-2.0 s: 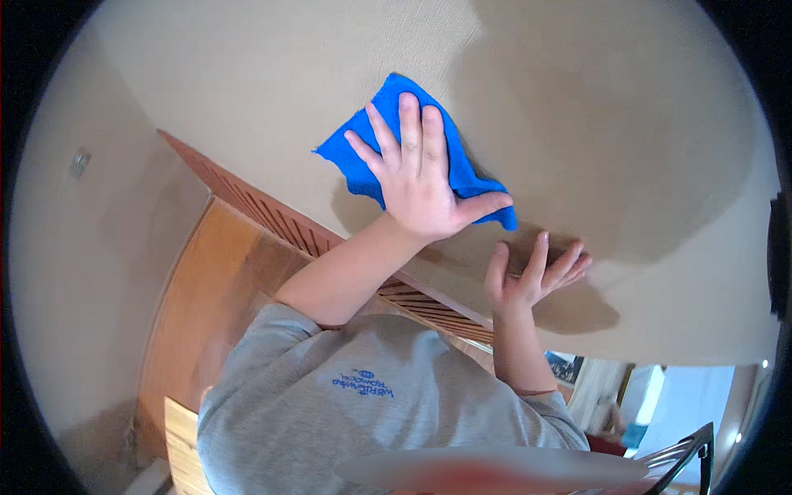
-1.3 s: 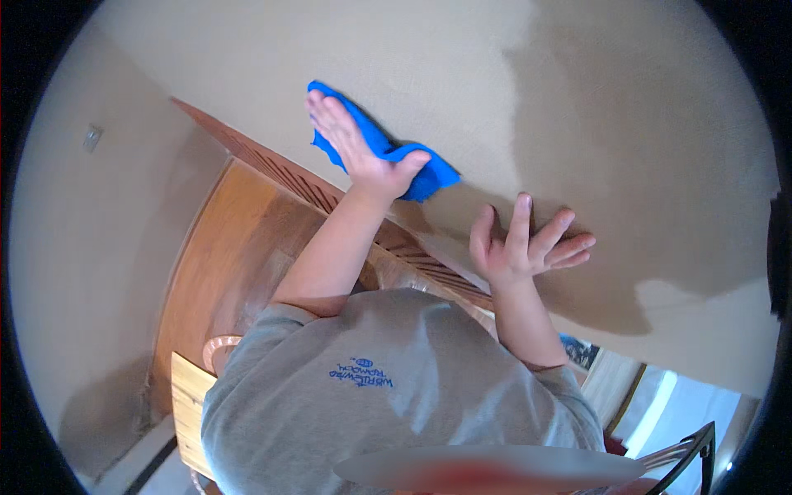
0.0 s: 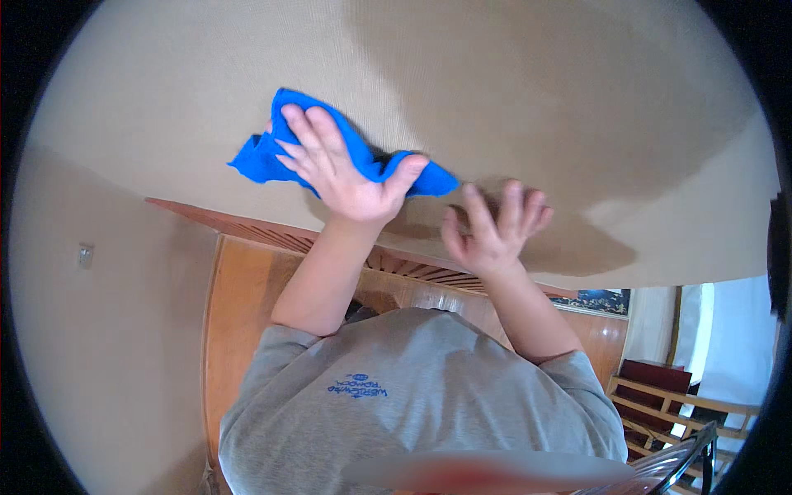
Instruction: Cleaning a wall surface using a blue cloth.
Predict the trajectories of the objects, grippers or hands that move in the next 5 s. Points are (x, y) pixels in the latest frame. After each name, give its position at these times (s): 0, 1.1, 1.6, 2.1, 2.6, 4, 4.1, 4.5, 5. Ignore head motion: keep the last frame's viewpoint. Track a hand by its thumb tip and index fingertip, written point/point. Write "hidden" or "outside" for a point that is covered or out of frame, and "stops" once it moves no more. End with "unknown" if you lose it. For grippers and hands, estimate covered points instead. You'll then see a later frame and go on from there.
blue cloth: (334, 151) hidden (460, 165) (453, 217) (435, 239) (520, 216) (543, 214) (538, 239) (558, 227)
right hand: (463, 210)/(474, 184) (520, 222)/(550, 198) (547, 240)/(577, 216) (546, 230)/(574, 206) (536, 230)/(563, 207) (566, 252)/(603, 241) (565, 249)/(600, 237) (556, 287)/(582, 268) (518, 245)/(558, 210)

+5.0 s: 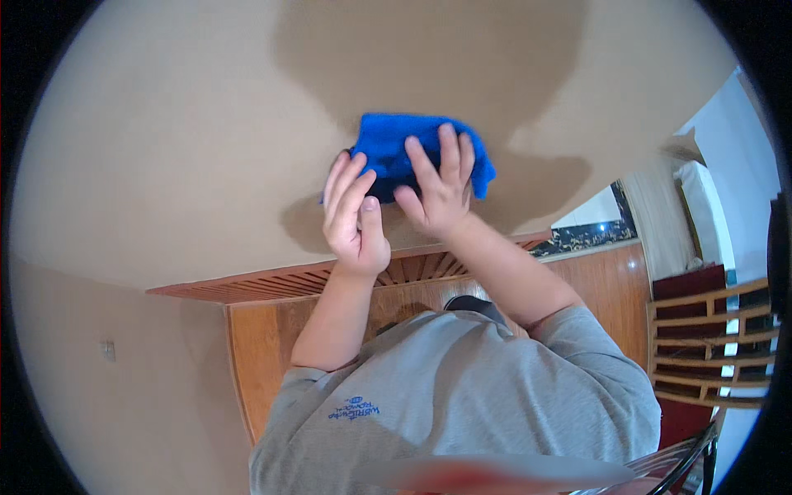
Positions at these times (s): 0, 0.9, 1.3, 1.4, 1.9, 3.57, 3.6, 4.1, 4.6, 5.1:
blue cloth: (412, 156) (438, 126) (439, 112) (430, 132) (480, 117) (536, 180) (531, 186) (527, 190) (521, 208) (542, 286)
left hand: (375, 195)/(371, 166) (349, 122)/(312, 85) (344, 114)/(304, 85) (350, 116)/(309, 86) (332, 131)/(293, 105) (489, 149)/(460, 100) (491, 154)/(462, 103) (482, 165)/(463, 126) (465, 201)/(448, 173) (488, 305)/(482, 307)
right hand: (389, 193)/(410, 142) (392, 147)/(426, 103) (387, 137)/(419, 99) (387, 152)/(407, 118) (433, 123)/(472, 89) (498, 181)/(534, 151) (491, 190)/(525, 157) (489, 198)/(518, 166) (484, 211)/(530, 179) (496, 299)/(538, 272)

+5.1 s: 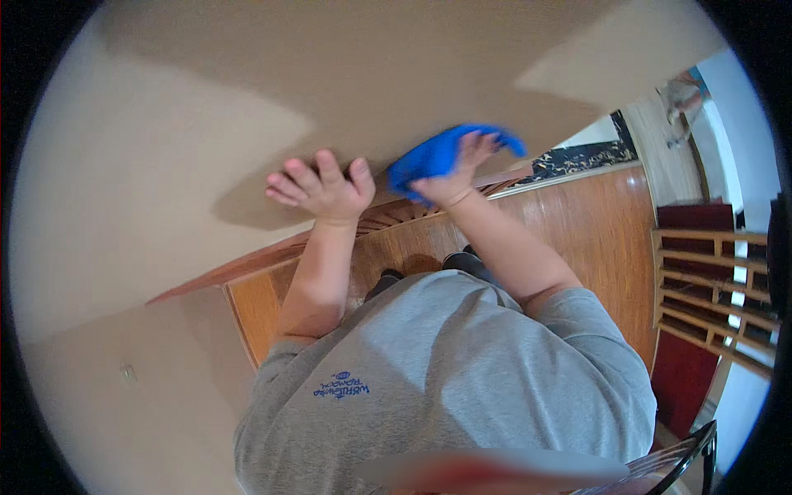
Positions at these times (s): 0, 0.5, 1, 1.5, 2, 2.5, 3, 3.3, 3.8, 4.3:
blue cloth: (448, 156) (550, 50) (533, 14) (544, 36) (547, 54) (517, 39) (525, 38) (515, 60) (505, 49) (497, 71)
left hand: (359, 164)/(317, 150) (459, 61)/(418, 21) (462, 49)/(437, 19) (465, 67)/(438, 37) (555, 70)/(536, 25) (529, 68)/(520, 28) (530, 60)/(516, 33) (520, 72)/(500, 51) (515, 64)/(498, 43) (509, 83)/(495, 64)
right hand: (406, 176)/(435, 141) (516, 59)/(544, 26) (496, 29)/outside (511, 50)/(519, 21) (543, 52)/(560, 26) (517, 43)/(541, 19) (527, 57)/(554, 29) (514, 72)/(530, 41) (514, 60)/(535, 32) (515, 76)/(527, 48)

